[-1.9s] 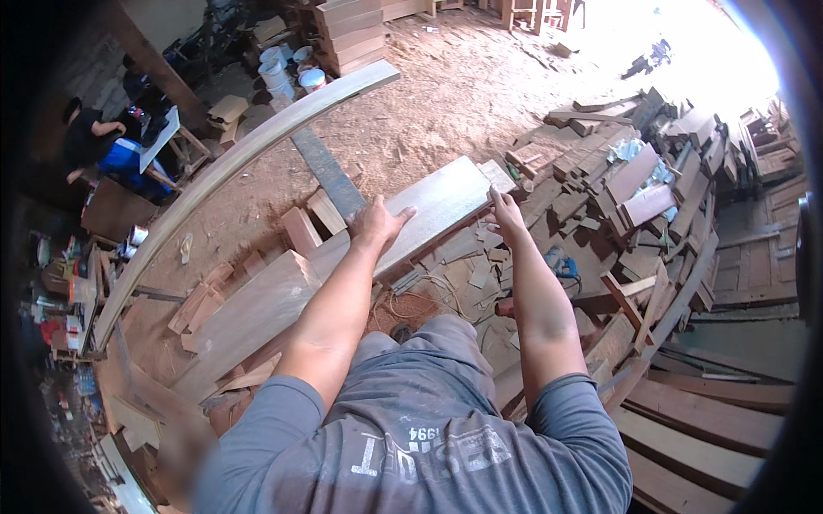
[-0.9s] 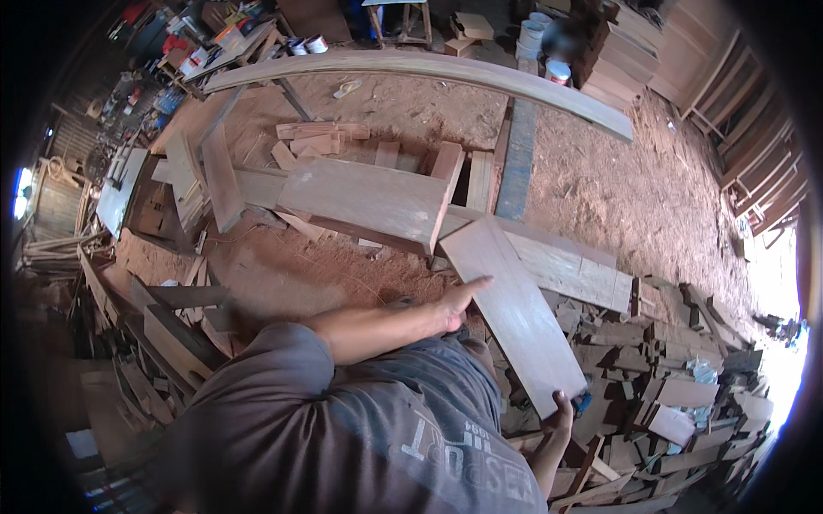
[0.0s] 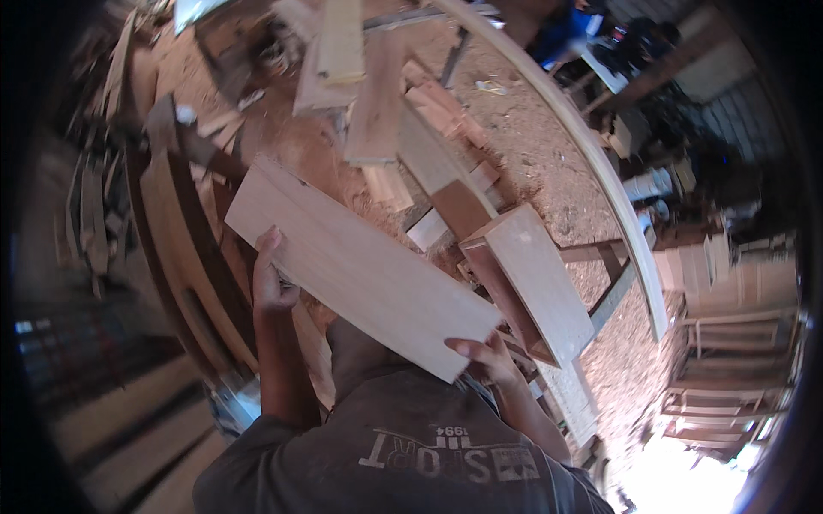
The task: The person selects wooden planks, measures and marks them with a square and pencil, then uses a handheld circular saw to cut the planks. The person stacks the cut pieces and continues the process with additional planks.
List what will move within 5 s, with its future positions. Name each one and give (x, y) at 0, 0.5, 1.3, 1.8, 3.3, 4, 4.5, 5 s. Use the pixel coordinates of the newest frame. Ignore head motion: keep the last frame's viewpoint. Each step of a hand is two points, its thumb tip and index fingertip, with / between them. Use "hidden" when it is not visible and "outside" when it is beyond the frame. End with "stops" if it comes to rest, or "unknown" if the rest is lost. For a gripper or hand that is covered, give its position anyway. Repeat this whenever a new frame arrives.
short wide wooden board: (360, 270) (344, 298) (422, 245) (461, 228) (435, 238) (472, 225) (480, 222) (478, 218)
long thin pinkish plank: (431, 227) (431, 227) (431, 227) (431, 227) (388, 171) (404, 167) stops
left hand: (274, 232)/(284, 220) (336, 292)/(330, 290) (374, 282)/(371, 283) (354, 273)/(338, 260) (378, 281)/(367, 266) stops
right hand: (457, 348)/(453, 319) (424, 335)/(430, 302) (435, 265)/(432, 265) (473, 229)/(471, 231) (399, 180)/(402, 181) (452, 232)/(477, 234) (451, 223)/(481, 227) (446, 225)/(475, 229)

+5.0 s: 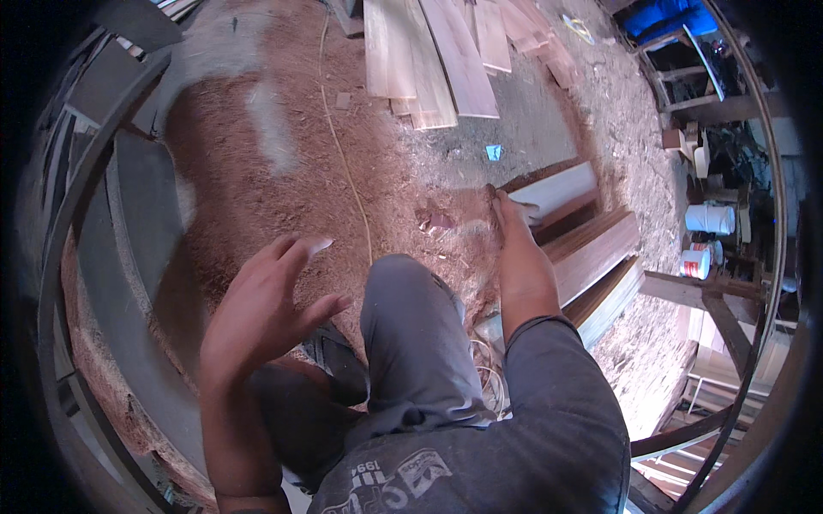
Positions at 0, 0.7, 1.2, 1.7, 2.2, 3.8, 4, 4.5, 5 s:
short wide wooden board: (556, 194) (642, 220) (642, 220) hidden hidden hidden hidden hidden hidden
left hand: (338, 305)/(316, 243) (316, 339)/(301, 328) outside/(273, 432) unknown
right hand: (498, 190)/(540, 211) (302, 200)/(300, 199) unknown

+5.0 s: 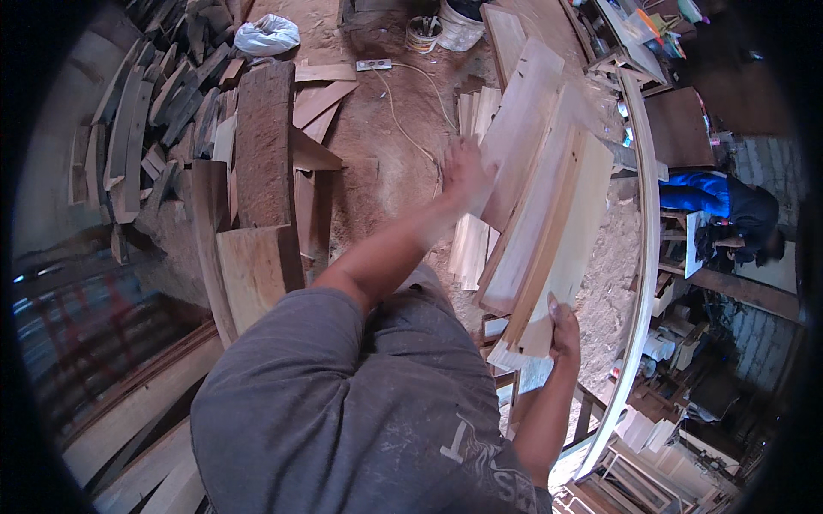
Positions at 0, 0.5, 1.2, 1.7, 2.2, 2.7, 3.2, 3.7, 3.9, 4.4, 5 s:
stack of wide pinkish boards: (531, 218) (547, 200) (563, 225) (512, 159) (454, 166) (493, 180) (525, 174) (535, 177) (531, 175) (548, 190) (548, 190)
bundle of yellowish planks: (553, 244) (568, 273) (578, 271) (553, 203) (547, 196) (551, 197) (579, 230) (622, 325) (632, 342) (635, 369) (613, 450)
single pale yellow plank: (574, 244) (590, 276) (595, 277) (568, 208) (558, 198) (561, 198) (592, 234) (629, 331) (638, 348) (639, 378) (612, 462)
left hand: (497, 166)/(480, 143) (540, 214)/(532, 194) (551, 214)/(545, 186) (451, 147)/(445, 111) (411, 165)/(403, 132) (463, 179)/(457, 147) (500, 174)/(492, 147) (520, 181)/(511, 163) (510, 188)/(501, 165) (610, 296)/(606, 281) (593, 417)/(584, 415)
right hand: (553, 296)/(547, 298) (556, 334)/(547, 334) (560, 325)/(554, 323) (532, 249)/(539, 248) (524, 233)/(533, 240) (533, 232)/(545, 237) (557, 267)/(553, 257) (568, 363)/(576, 349) (567, 376)/(577, 363) (559, 398)/(574, 383) (532, 448)/(559, 468)

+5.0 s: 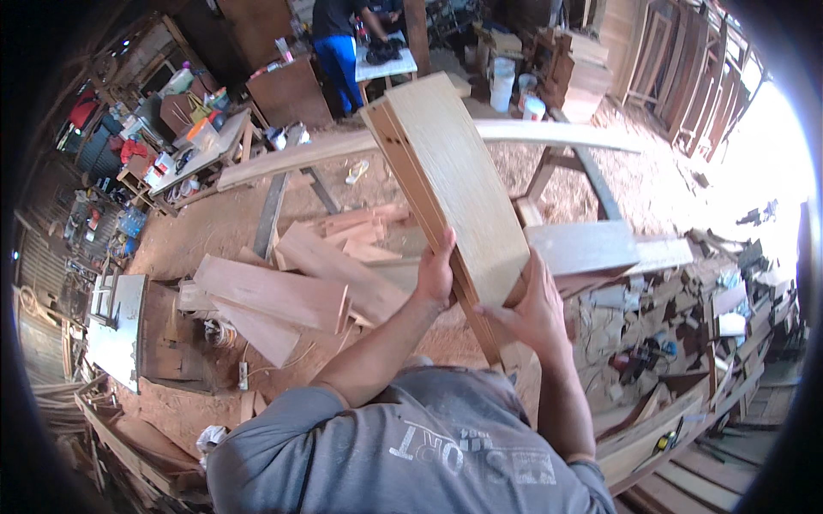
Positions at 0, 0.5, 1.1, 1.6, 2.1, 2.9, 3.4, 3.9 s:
bundle of yellowish planks: (450, 206) (605, 224) (671, 257) (680, 232) (663, 209) (685, 233) (687, 245) (683, 257)
single pale yellow plank: (469, 199) (671, 232) (721, 297) (733, 265) (697, 227) (737, 259) (708, 258) (715, 266)
left hand: (447, 226)/(466, 226) (596, 252)/(598, 260) (672, 233)/(668, 248) (676, 212)/(680, 229) (666, 209)/(666, 220) (681, 228)/(679, 235) (692, 259)/(687, 257) (685, 263)/(682, 264)
right hand: (486, 303)/(536, 246) (637, 320)/(670, 293) (719, 326)/(725, 315) (731, 306)/(736, 292) (704, 280)/(709, 265) (757, 236)/(748, 234) (726, 245)/(717, 249) (719, 241)/(725, 249)

